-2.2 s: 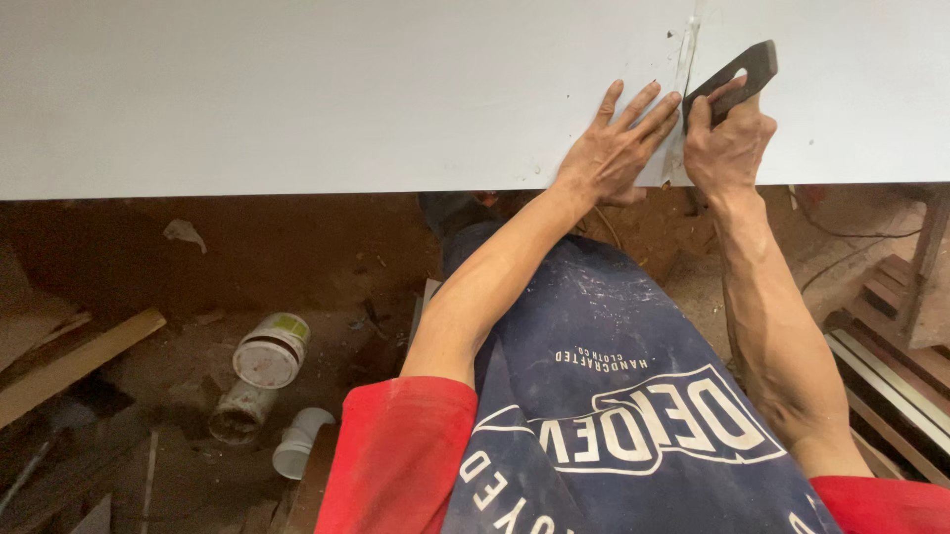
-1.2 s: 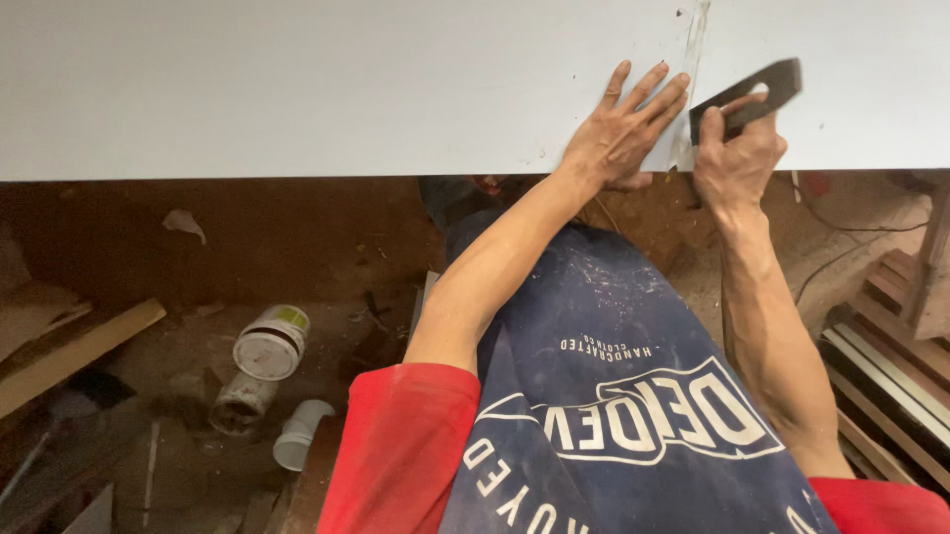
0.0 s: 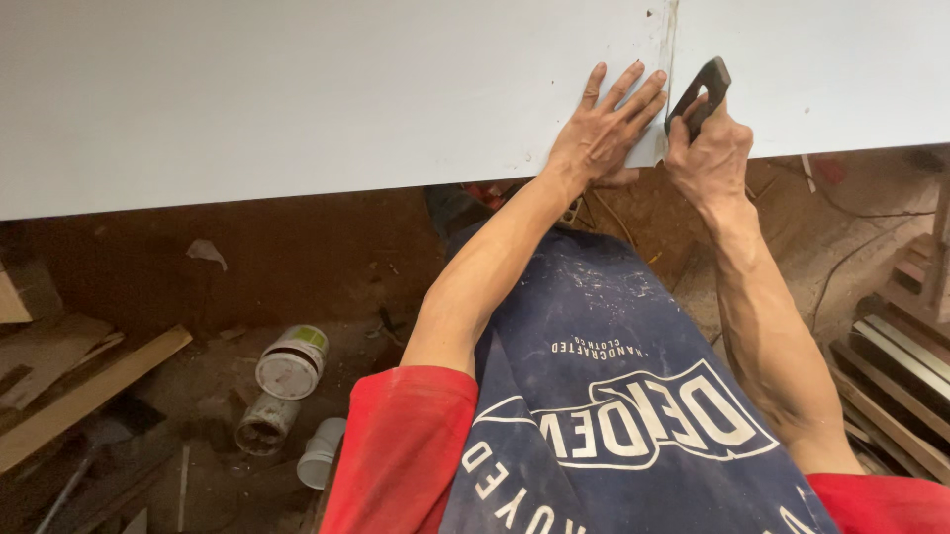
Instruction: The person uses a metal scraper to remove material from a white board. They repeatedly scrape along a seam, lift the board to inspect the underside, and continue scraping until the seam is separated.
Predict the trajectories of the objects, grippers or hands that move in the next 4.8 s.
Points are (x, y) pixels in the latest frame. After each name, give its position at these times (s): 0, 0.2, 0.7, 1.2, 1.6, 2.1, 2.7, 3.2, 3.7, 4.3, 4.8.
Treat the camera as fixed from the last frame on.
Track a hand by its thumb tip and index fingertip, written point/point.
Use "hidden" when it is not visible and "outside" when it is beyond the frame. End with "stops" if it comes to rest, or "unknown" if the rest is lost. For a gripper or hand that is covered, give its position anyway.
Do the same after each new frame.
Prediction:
dark slotted metal scraper blade: (699, 96) (703, 99) (715, 99) (709, 116) (705, 130) (703, 129) (784, 154) (797, 158) (782, 154) (725, 164) (709, 170)
left hand: (634, 180)/(664, 93) (631, 184)/(664, 94) (630, 181)/(661, 94) (630, 178)/(663, 94) (628, 182)/(660, 109) (627, 179)/(664, 108) (625, 175)/(656, 132) (622, 185)/(660, 139) (617, 180)/(655, 138) (668, 128)/(670, 93) (663, 133)/(662, 100)
right hand: (681, 118)/(700, 95) (684, 120)/(698, 109) (691, 117)/(705, 111) (684, 130)/(698, 125) (678, 133)/(689, 134) (676, 134)/(688, 136) (764, 172)/(800, 142) (835, 154)/(768, 158) (752, 152)/(745, 152) (689, 160)/(698, 167) (680, 155)/(686, 163)

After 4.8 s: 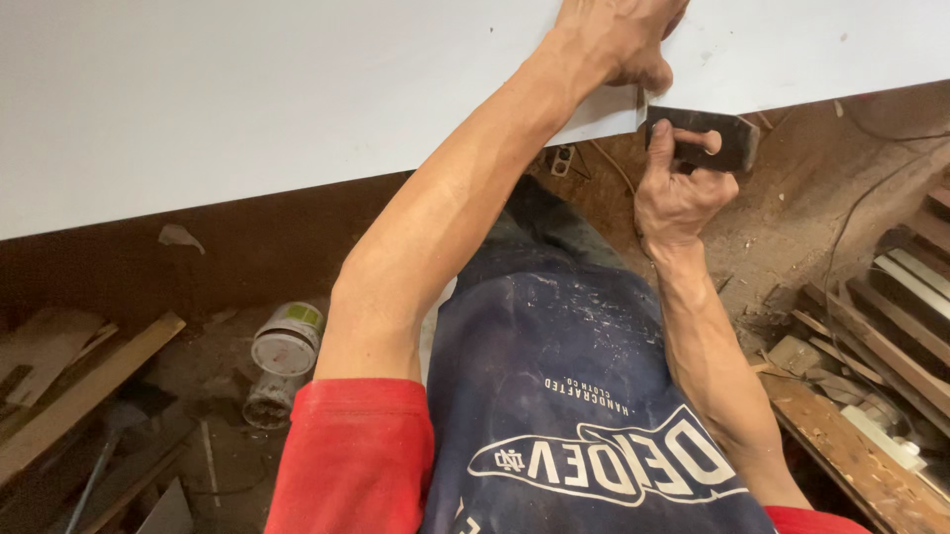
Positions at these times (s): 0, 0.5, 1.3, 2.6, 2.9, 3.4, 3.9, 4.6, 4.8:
dark slotted metal scraper blade: (701, 139) (683, 133) (672, 124) (716, 133) (808, 141) (746, 45) (715, 92) (702, 115) (695, 114)
left hand: (644, 87)/(642, 42) (642, 87)/(646, 41) (647, 80)/(656, 31) (651, 75)/(654, 33) (638, 105)/(623, 40) (603, 67)/outside (617, 122)/outside (609, 121)/(585, 4) (612, 124)/outside
right hand: (663, 122)/(671, 129) (652, 114)/(654, 121) (645, 106)/(652, 119) (676, 126)/(695, 134) (765, 154)/(782, 120) (732, 42)/(750, 34) (675, 93)/(758, 67) (661, 109)/(690, 108) (661, 110)/(678, 114)

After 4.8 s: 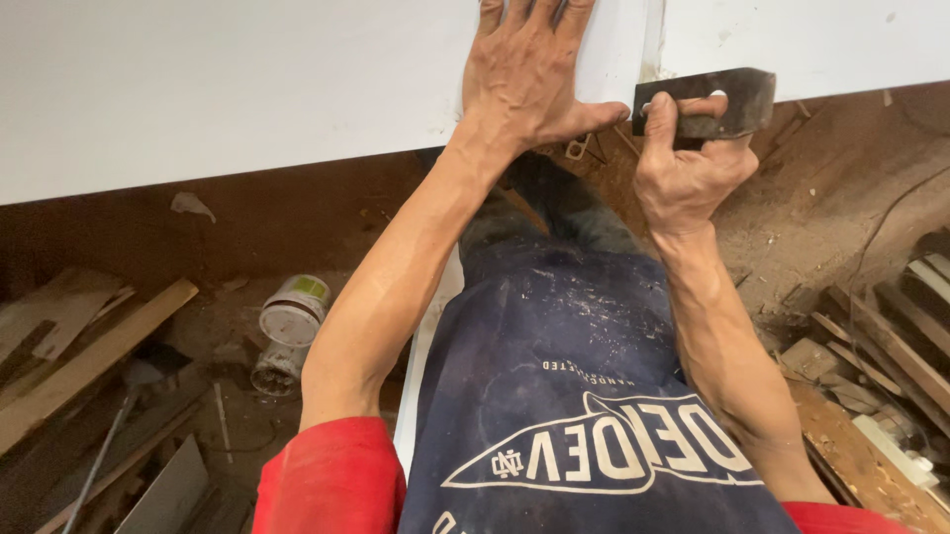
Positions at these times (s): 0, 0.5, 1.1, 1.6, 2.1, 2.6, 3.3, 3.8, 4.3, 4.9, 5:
dark slotted metal scraper blade: (702, 104) (699, 98) outside outside outside outside outside outside outside outside outside
left hand: (613, 111)/outside (615, 114)/outside (632, 7)/outside outside (633, 1)/outside (633, 1)/outside (638, 0)/outside outside outside outside outside
right hand: (664, 98)/(683, 104) (663, 89)/(677, 98) outside outside outside outside outside outside outside outside outside

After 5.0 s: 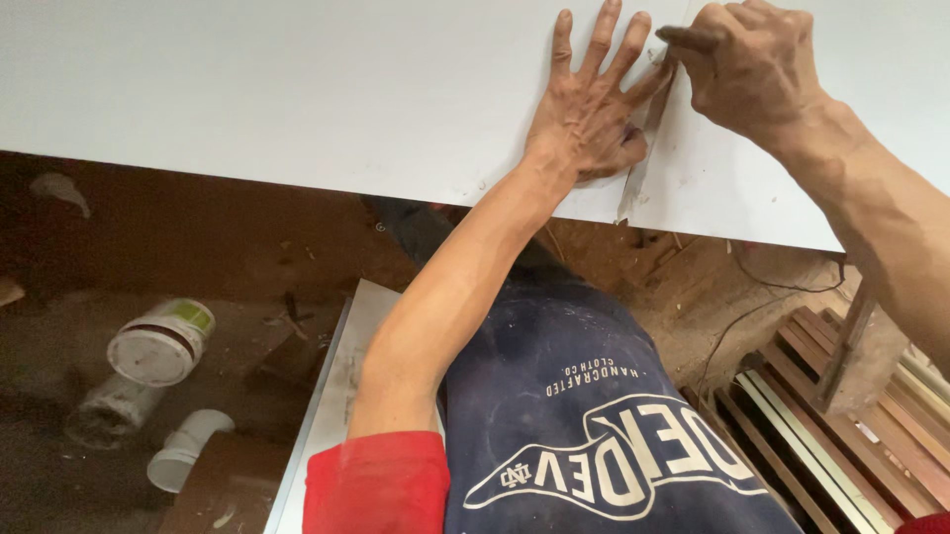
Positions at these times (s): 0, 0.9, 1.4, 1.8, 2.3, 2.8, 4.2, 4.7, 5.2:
dark slotted metal scraper blade: (686, 37) (687, 36) (731, 3) (762, 55) (718, 40) (745, 53) (747, 44) (717, 45) (742, 61)
right hand: (678, 44)/(699, 46) (681, 41)/(711, 56) outside (732, 49)/(747, 55) (692, 47)/(724, 27) (713, 57)/(729, 50) (715, 42)/(728, 46) (690, 60)/(712, 40) (715, 76)/(725, 56)

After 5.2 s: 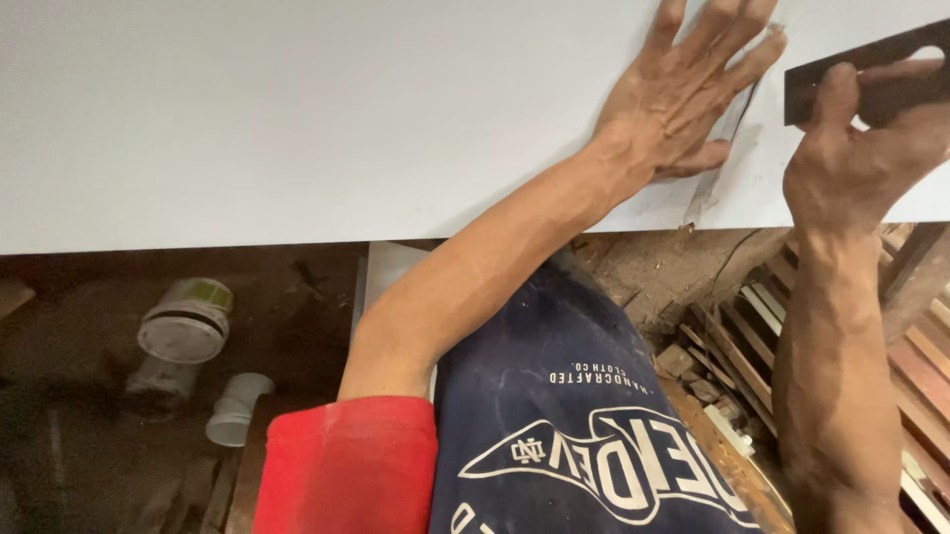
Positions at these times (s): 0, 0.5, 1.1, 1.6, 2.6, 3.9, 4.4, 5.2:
dark slotted metal scraper blade: (876, 71) (872, 69) outside outside outside outside outside outside
left hand: (719, 146)/(775, 27) (721, 151)/(775, 29) (730, 158)/(767, 66) (732, 164)/(759, 76) (745, 160)/(757, 76) (748, 159)/(765, 66) (746, 161)/(764, 69) (740, 119)/(795, 47)
right hand: (835, 84)/(856, 65) (828, 66)/(863, 58) outside outside (830, 7)/outside (836, 5)/outside (815, 12)/outside outside

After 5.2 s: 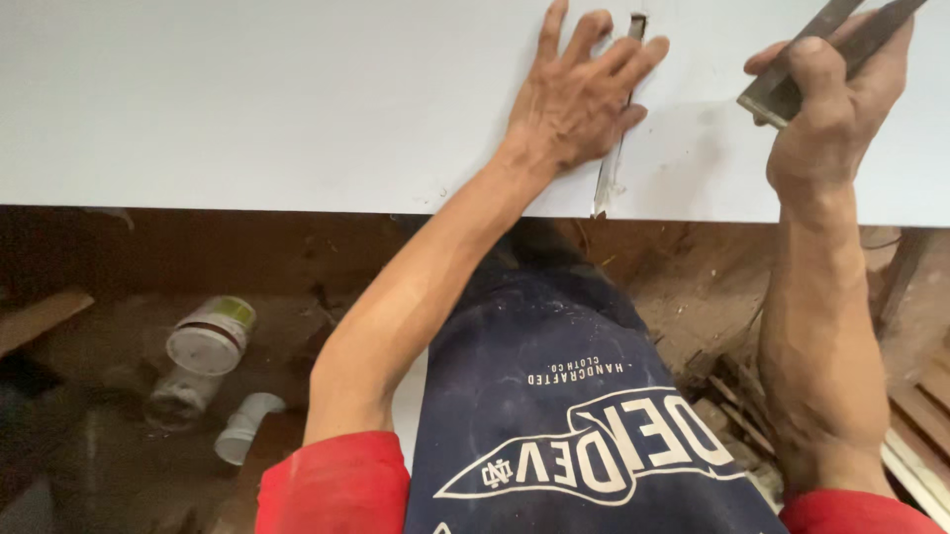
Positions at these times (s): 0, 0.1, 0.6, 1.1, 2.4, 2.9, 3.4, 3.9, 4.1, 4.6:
dark slotted metal scraper blade: (824, 47) (822, 93) (800, 173) (783, 146) (684, 150) (666, 156) (684, 178) (674, 185) (675, 185) (670, 191)
left hand: (634, 112)/(660, 38) (631, 114)/(663, 27) (619, 178)/(614, 136) (616, 142)/(628, 72) (580, 212)/(591, 194) (578, 210)/(589, 192) (579, 211)/(587, 194) (584, 211)/(589, 196) stops
right hand: (807, 47)/(807, 40) (818, 101)/(808, 96) (791, 192)/(771, 183) (771, 154)/(759, 153) (651, 167)/(662, 152) (639, 175)/(650, 154) (645, 182)/(658, 177) (639, 183)/(648, 180) (637, 190)/(647, 184) (635, 194)/(637, 198)

